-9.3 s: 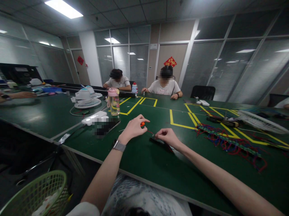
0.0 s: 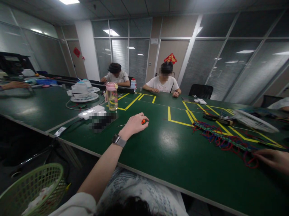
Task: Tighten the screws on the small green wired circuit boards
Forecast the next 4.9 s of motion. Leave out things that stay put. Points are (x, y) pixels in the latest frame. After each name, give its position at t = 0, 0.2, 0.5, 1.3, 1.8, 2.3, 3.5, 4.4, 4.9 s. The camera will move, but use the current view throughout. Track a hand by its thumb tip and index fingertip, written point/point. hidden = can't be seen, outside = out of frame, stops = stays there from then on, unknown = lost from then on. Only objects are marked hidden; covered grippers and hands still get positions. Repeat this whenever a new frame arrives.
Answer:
orange-handled screwdriver: (144, 122) (145, 122) (145, 122) (145, 123) (145, 123) (146, 123) (148, 123) (150, 124) (151, 124)
small green wired circuit board: (196, 124) (196, 124) (196, 124) (196, 123) (191, 122) (173, 121) (149, 142) stops
left hand: (148, 123)/(149, 122) (148, 123)/(149, 122) (149, 123)/(149, 123) (148, 124)/(149, 123) (148, 124)/(149, 123) (152, 125)/(150, 123) (147, 108)/(149, 115) (151, 110)/(152, 118) (153, 112)/(154, 119)

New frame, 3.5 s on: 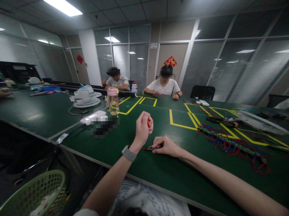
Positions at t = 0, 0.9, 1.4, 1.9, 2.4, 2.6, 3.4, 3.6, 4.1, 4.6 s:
orange-handled screwdriver: (149, 128) (151, 129) (153, 129) (156, 130) (155, 130) (153, 130) (154, 130) (153, 131) (153, 131) (153, 128)
left hand: (148, 113)/(150, 120) (152, 115)/(153, 123) (154, 116)/(155, 124) (164, 124)/(164, 122) (159, 121)/(160, 116) (158, 121)/(159, 119) (157, 120)/(162, 115) (160, 124)/(160, 120) (159, 122)/(161, 120) (158, 120)/(160, 117)
right hand: (152, 153)/(150, 150) (153, 154)/(151, 150) (153, 154)/(151, 150) (152, 152)/(150, 150) (151, 152)/(151, 150) (151, 151)/(151, 151) (151, 151)/(150, 150) (151, 152)/(150, 150) (151, 152)/(150, 150) (150, 146)/(148, 145)

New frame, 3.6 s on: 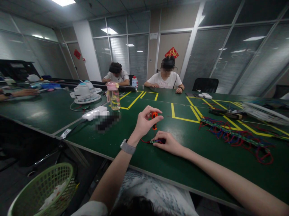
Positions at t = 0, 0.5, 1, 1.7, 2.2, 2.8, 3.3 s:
orange-handled screwdriver: (155, 124) (155, 124) (155, 121) (150, 112) stops
small green wired circuit board: (154, 141) (154, 141) (152, 137) (148, 128) stops
left hand: (162, 117)/(162, 113) (161, 116)/(163, 113) (160, 113)/(162, 110) (154, 102)/(156, 102) (148, 101)/(152, 100) (152, 103)/(154, 99) (154, 104)/(153, 102)
right hand: (153, 145)/(153, 143) (153, 145)/(152, 143) (152, 139)/(151, 138) (148, 130)/(146, 128) (149, 130)/(147, 128) stops

